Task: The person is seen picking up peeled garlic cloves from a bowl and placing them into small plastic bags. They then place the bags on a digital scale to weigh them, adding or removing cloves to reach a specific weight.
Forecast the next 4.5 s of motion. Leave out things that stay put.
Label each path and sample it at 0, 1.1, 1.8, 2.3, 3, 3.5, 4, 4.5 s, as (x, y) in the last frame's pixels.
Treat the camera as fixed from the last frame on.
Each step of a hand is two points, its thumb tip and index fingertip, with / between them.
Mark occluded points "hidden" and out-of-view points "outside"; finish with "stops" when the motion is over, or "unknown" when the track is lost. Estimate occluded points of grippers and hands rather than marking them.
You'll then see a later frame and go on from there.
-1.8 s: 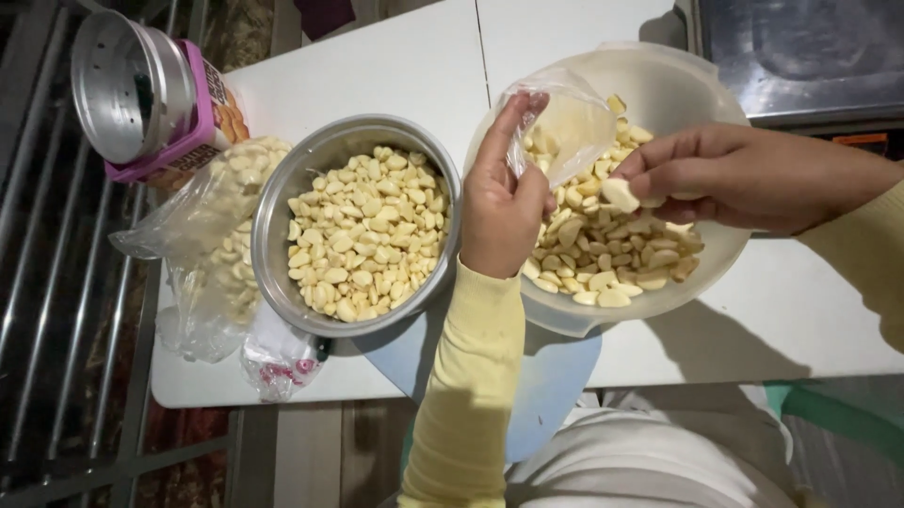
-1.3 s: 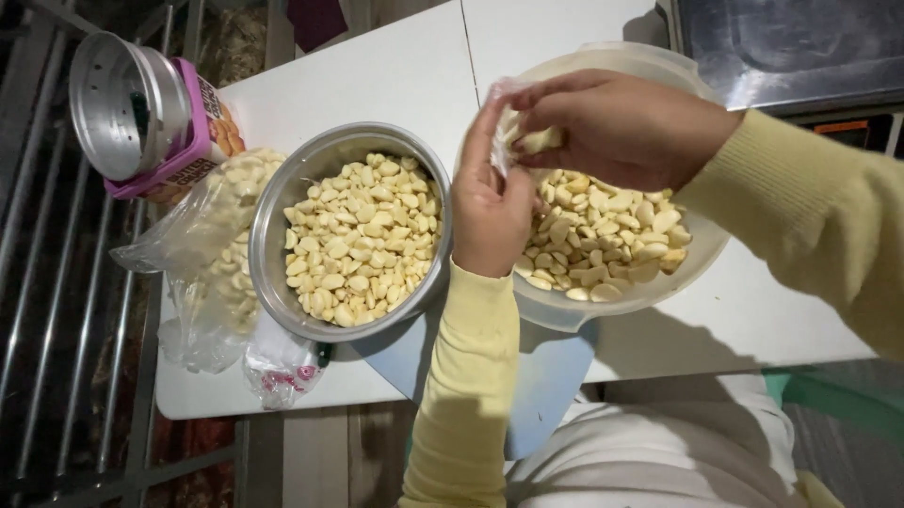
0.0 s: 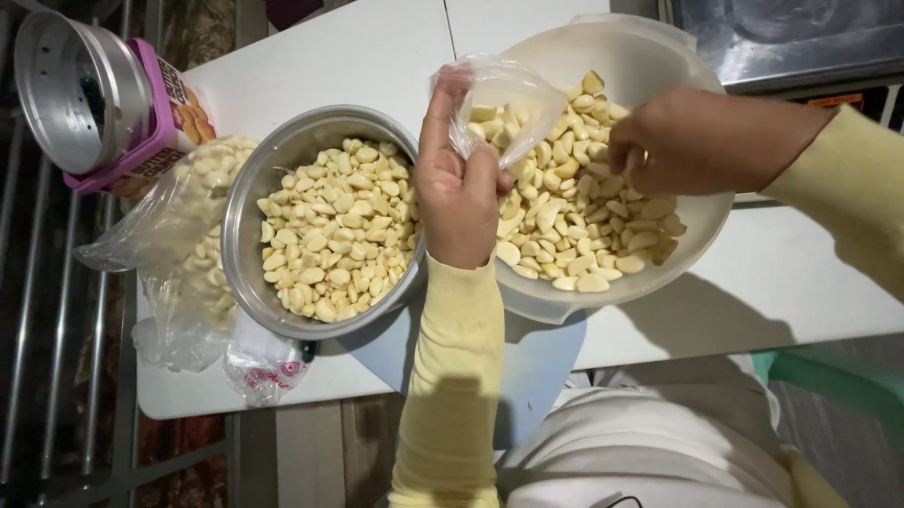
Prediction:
handful of peeled garlic cloves: hidden hidden (601, 147) (613, 131) (589, 134) (554, 120) hidden hidden
left hand: (489, 154)/(449, 78) (495, 159)/(463, 77) (499, 160)/(470, 77) (502, 157)/(473, 74) (499, 154)/(475, 70) (514, 148)/(489, 71) (494, 144)/(448, 71) (477, 159)/(440, 83)
right hand: (643, 170)/(619, 179) (602, 211)/(594, 188) (614, 155)/(597, 147) (626, 130)/(604, 133) (617, 103)/(559, 103) (585, 90)/(513, 93) (522, 130)/(479, 104) (597, 257)/(565, 253)

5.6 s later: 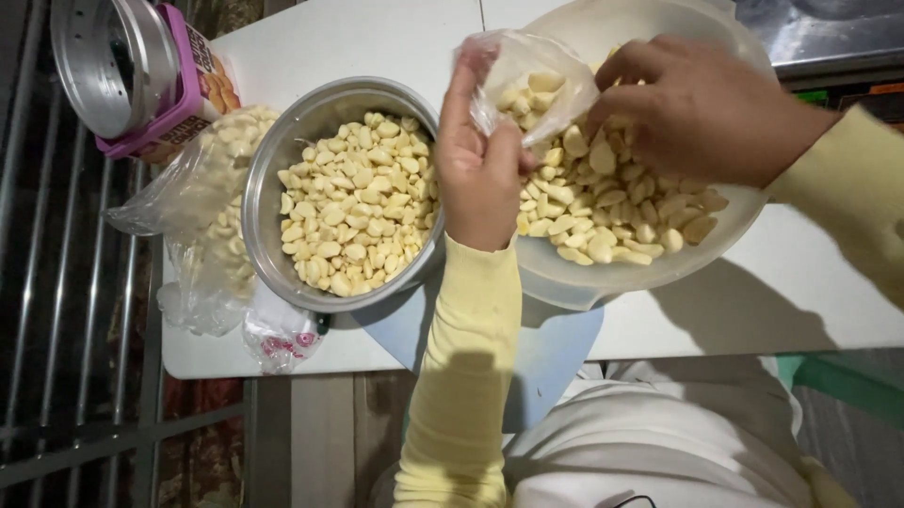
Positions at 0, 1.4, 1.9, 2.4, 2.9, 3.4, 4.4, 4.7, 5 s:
left hand: (514, 131)/(474, 49) (507, 132)/(466, 49) (509, 133)/(476, 48) (512, 134)/(476, 50) (514, 136)/(482, 46) (522, 138)/(494, 50) stops
right hand: (647, 128)/(587, 116) (594, 156)/(597, 115) (610, 164)/(589, 140) (615, 111)/(633, 69) (586, 150)/(600, 141) (649, 151)/(657, 146) (690, 73)/(643, 76) (685, 68)/(636, 73) (722, 28)/(636, 64)

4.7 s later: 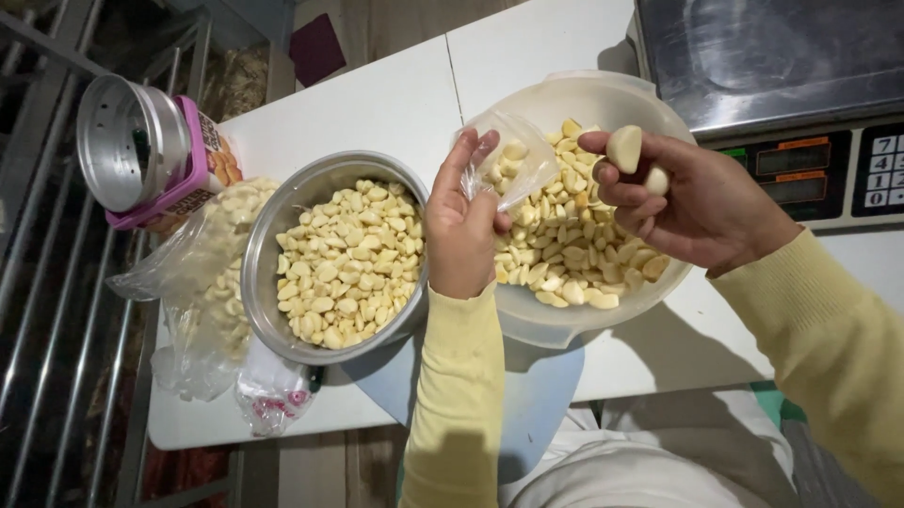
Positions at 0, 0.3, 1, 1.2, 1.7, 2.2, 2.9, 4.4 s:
small clear plastic bag: (508, 159) (512, 162) (515, 162) (528, 164) (499, 153) (503, 157) (505, 157) (463, 141)
left hand: (493, 198)/(472, 130) (496, 199)/(473, 132) (496, 200)/(474, 132) (512, 207)/(491, 126) (510, 196)/(479, 117) (484, 188)/(451, 124) (493, 199)/(462, 126) (455, 170)/(396, 107)
right hand: (624, 140)/(586, 145) (649, 109)/(585, 138) (647, 116)/(588, 124) (644, 115)/(596, 138) (483, 91)/(465, 148) (622, 225)/(640, 200) (608, 223)/(625, 217) (533, 235)/(498, 246)

